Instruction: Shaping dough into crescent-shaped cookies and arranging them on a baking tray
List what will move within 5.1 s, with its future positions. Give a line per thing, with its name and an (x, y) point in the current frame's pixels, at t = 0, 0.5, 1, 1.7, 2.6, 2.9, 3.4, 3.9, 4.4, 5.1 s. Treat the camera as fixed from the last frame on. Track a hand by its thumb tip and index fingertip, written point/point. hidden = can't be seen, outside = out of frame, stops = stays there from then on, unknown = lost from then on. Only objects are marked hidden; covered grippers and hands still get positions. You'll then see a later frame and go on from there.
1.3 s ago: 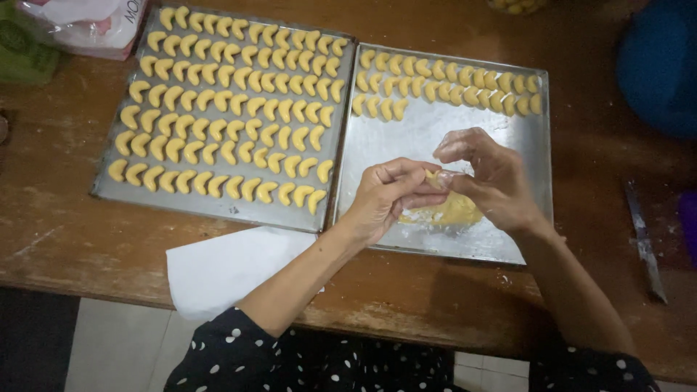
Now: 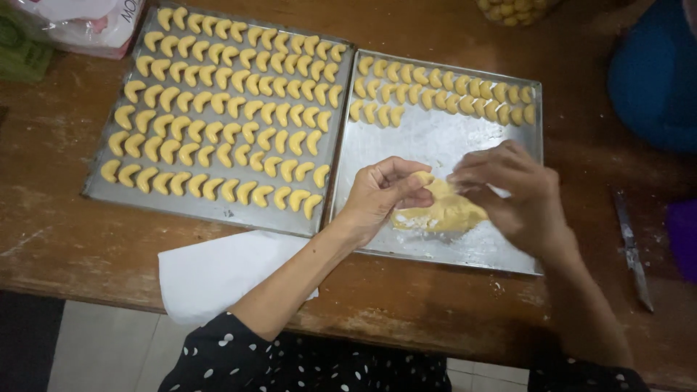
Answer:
small yellow dough piece: (424, 179) (422, 186) (411, 167) (429, 182) hidden hidden hidden (362, 207) (373, 203) (424, 176)
left hand: (423, 179)/(428, 171) (432, 188)/(436, 173) (409, 169)/(416, 154) (405, 165)/(445, 171) (342, 138)/(410, 127) (345, 141)/(413, 132) (337, 136)/(404, 124) (336, 136)/(406, 122) (350, 142)/(413, 131) (415, 169)/(431, 170)
right hand: (453, 188)/(455, 182) (433, 199)/(439, 167) (439, 198)/(442, 199) (426, 189)/(431, 173) (371, 267)/(370, 203) (372, 266)/(367, 202) (372, 276)/(359, 208) (369, 282)/(363, 199) (373, 252)/(369, 179) (424, 179)/(428, 165)

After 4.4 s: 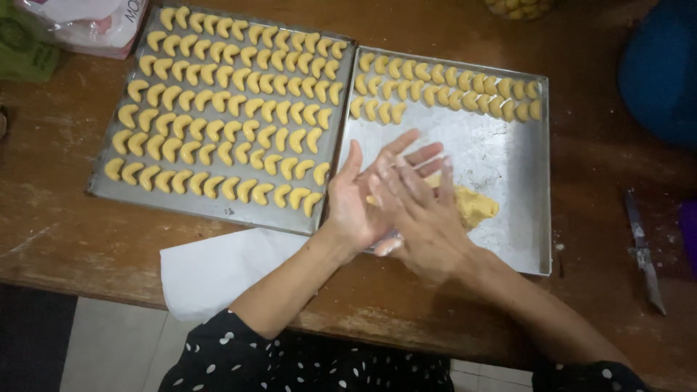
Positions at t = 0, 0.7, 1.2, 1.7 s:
small yellow dough piece: (372, 200) (424, 173) (444, 140) (412, 113)
left hand: (349, 139)/(414, 127) (414, 166)/(432, 167) (430, 184)/(438, 162) (444, 211)/(455, 190)
right hand: (373, 250)/(368, 176) (424, 176)/(429, 162) (450, 140)/(451, 127) (417, 113)/(416, 104)

